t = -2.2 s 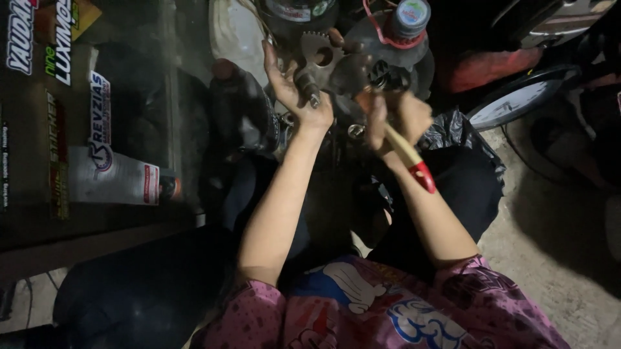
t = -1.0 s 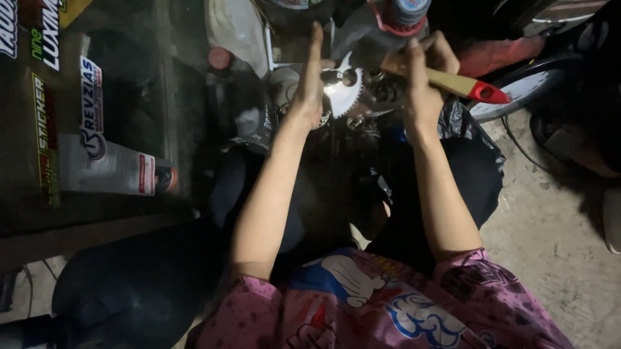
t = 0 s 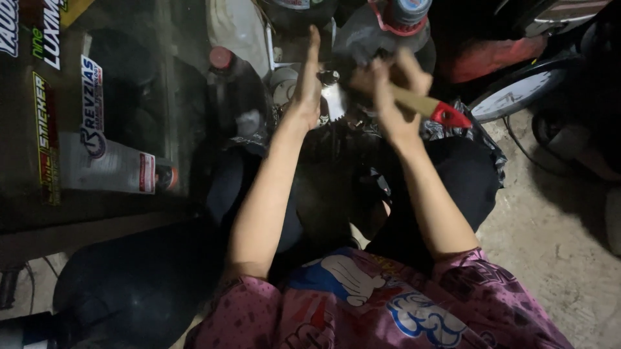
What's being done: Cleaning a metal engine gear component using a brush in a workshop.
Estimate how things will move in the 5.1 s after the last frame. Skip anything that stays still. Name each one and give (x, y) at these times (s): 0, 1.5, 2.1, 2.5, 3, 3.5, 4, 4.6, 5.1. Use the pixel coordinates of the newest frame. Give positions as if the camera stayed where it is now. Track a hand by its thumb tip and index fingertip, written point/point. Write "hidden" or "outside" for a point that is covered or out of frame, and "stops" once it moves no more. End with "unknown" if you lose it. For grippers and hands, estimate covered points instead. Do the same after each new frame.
wooden paintbrush with red tip: (403, 98) (392, 105) (360, 120) (404, 96) (398, 101) (429, 86) (397, 97) (445, 70) (513, 67)
metal sector gear with shaft: (330, 97) (303, 54) (311, 54) (316, 59) (327, 70) (342, 102) (328, 89) (346, 98) (323, 94)
left hand: (310, 36)/(317, 33) (247, 33)/(244, 17) (270, 46)/(251, 20) (262, 34)/(262, 12) (287, 37)/(284, 25) (321, 41)/(320, 22) (291, 39)/(288, 33) (323, 40)/(325, 27) (318, 67)/(327, 78)
right hand: (376, 62)/(381, 80) (368, 119)/(367, 122) (332, 129)/(341, 144) (378, 87)/(370, 119) (357, 76)/(370, 87) (389, 53)/(395, 67) (359, 67)/(371, 85) (405, 47)/(413, 61) (487, 39)/(500, 41)

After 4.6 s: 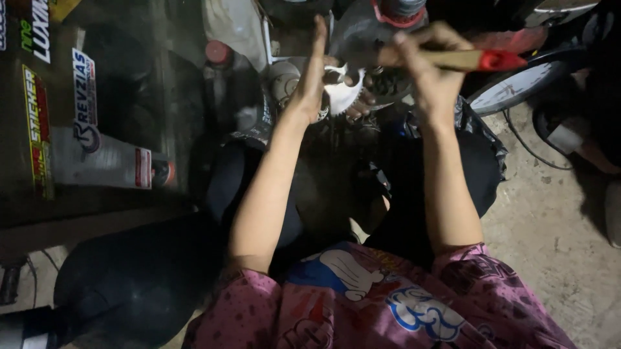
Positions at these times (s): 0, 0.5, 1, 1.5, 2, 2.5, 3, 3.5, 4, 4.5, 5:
wooden paintbrush with red tip: (439, 59) (508, 56) (534, 65) (542, 68) (546, 73) (548, 77) (559, 83) (559, 84) (560, 84) (557, 83) (562, 79)
metal sector gear with shaft: (340, 90) (318, 87) (313, 123) (315, 133) (309, 135) hidden hidden hidden hidden hidden hidden
left hand: (315, 30)/(318, 17) (312, 59)/(322, 71) (307, 109)/(315, 115) (301, 115)/(303, 119) (316, 116)/(311, 115) (326, 126)/(313, 119) (380, 95)/(377, 95) (366, 80)/(348, 68) (366, 76)/(352, 65) (362, 79)/(363, 81) (386, 79)/(385, 85)
right hand: (398, 36)/(406, 51) (482, 27)/(495, 29) (501, 36)/(517, 36) (515, 33)/(515, 35) (524, 38)/(523, 39) (528, 35)/(531, 52) (545, 40)/(538, 67) (548, 36)/(536, 64) (545, 39)/(541, 65) (548, 37)/(541, 66) (551, 36)/(541, 62)

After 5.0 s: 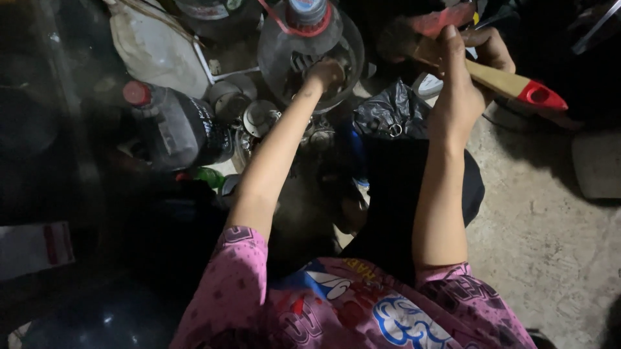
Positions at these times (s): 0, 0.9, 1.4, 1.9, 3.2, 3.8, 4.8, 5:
wooden paintbrush with red tip: (475, 71) (418, 60) (268, 172) (293, 175) (273, 189) (288, 170) (269, 197) (275, 192)
metal sector gear with shaft: hidden (293, 44) (260, 79) (238, 92) (241, 93) (228, 86) (220, 95) (220, 94)
left hand: (338, 76)/(339, 81) (256, 26)/(270, 34) (233, 60)/(235, 68) (207, 63)/(211, 72) (214, 62)/(204, 80) (194, 58)/(189, 76) (186, 63)/(189, 87) (188, 66)/(197, 84)
right hand: (454, 28)/(453, 55) (407, 26)/(412, 33) (233, 150)/(248, 150) (259, 119)/(271, 132) (256, 158)/(257, 146) (254, 133)/(267, 129) (232, 158)/(244, 163) (232, 155)/(248, 161)

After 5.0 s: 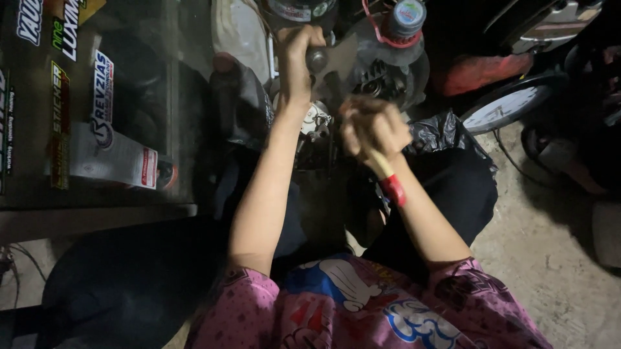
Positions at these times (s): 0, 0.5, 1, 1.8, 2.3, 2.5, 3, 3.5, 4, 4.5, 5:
wooden paintbrush with red tip: (372, 150) (379, 148) (376, 149) (378, 146) (365, 157) (372, 153) (378, 144) (362, 152) (368, 149) (373, 147) (386, 140)
left hand: (318, 36)/(318, 53) (308, 34)/(296, 45) (308, 34)/(303, 44) (307, 34)/(296, 47) (306, 31)/(293, 47) (308, 31)/(298, 47) (308, 31)/(297, 46) (314, 38)/(303, 52) (321, 39)/(310, 54) (320, 37)/(315, 53) (317, 37)/(308, 50)
right hand: (348, 110)/(354, 121) (373, 116)/(358, 109) (357, 108)/(361, 116) (353, 107)/(363, 110) (342, 129)/(344, 123) (347, 118)/(355, 121) (351, 109)/(361, 116) (334, 127)/(343, 126) (336, 118)/(344, 125) (339, 116)/(347, 126) (358, 105)/(363, 115)

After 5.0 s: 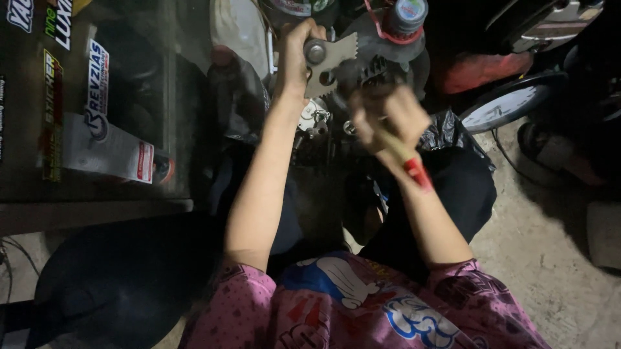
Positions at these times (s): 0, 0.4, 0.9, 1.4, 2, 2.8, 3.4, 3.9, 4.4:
wooden paintbrush with red tip: (386, 138) (397, 128) (400, 126) (398, 123) (425, 110) (412, 112) (431, 116) (377, 134) (390, 130)
metal sector gear with shaft: (329, 63) (331, 72) (328, 78) (326, 82) (328, 82) (326, 79) (328, 77) (338, 74) (340, 72)
left hand: (318, 31)/(308, 44) (326, 38)/(314, 53) (329, 45)/(316, 59) (329, 44)/(322, 60) (334, 49)/(324, 64) (326, 45)/(312, 58) (328, 43)/(311, 54) (332, 38)/(328, 55) (335, 43)/(324, 54)
right hand: (358, 102)/(363, 112) (370, 89)/(375, 103) (364, 98)/(372, 108) (362, 98)/(371, 111) (392, 75)/(400, 91) (377, 87)/(392, 104) (400, 80)/(409, 91) (359, 102)/(365, 107) (373, 97)/(380, 109)

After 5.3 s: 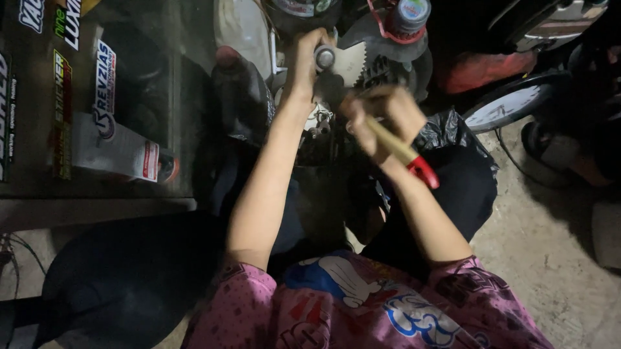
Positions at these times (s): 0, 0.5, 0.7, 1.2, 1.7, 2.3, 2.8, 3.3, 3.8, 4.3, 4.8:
wooden paintbrush with red tip: (381, 133) (391, 119) (402, 115) (417, 111) (411, 119) (383, 132) (390, 135) (393, 129) (399, 130) (386, 142) (363, 158)
metal sector gear with shaft: (340, 70) (338, 66) (344, 74) (343, 74) (345, 76) (345, 74) (339, 70) (334, 66) (329, 64) (329, 62) (326, 60)
left hand: (328, 38)/(325, 52) (325, 38)/(319, 51) (336, 40)/(335, 57) (334, 40)/(326, 57) (338, 41)/(331, 56) (337, 39)/(322, 56) (328, 39)/(315, 54) (320, 33)/(307, 48) (314, 31)/(303, 46) (312, 32)/(305, 44) (310, 33)/(297, 44)
right hand: (354, 106)/(363, 115) (363, 95)/(368, 109) (377, 87)/(375, 86) (398, 72)/(400, 90) (391, 82)/(399, 100) (367, 101)/(376, 115) (369, 99)/(376, 107) (370, 97)/(373, 107) (376, 95)/(383, 107) (362, 107)/(366, 112) (343, 120)/(347, 125)

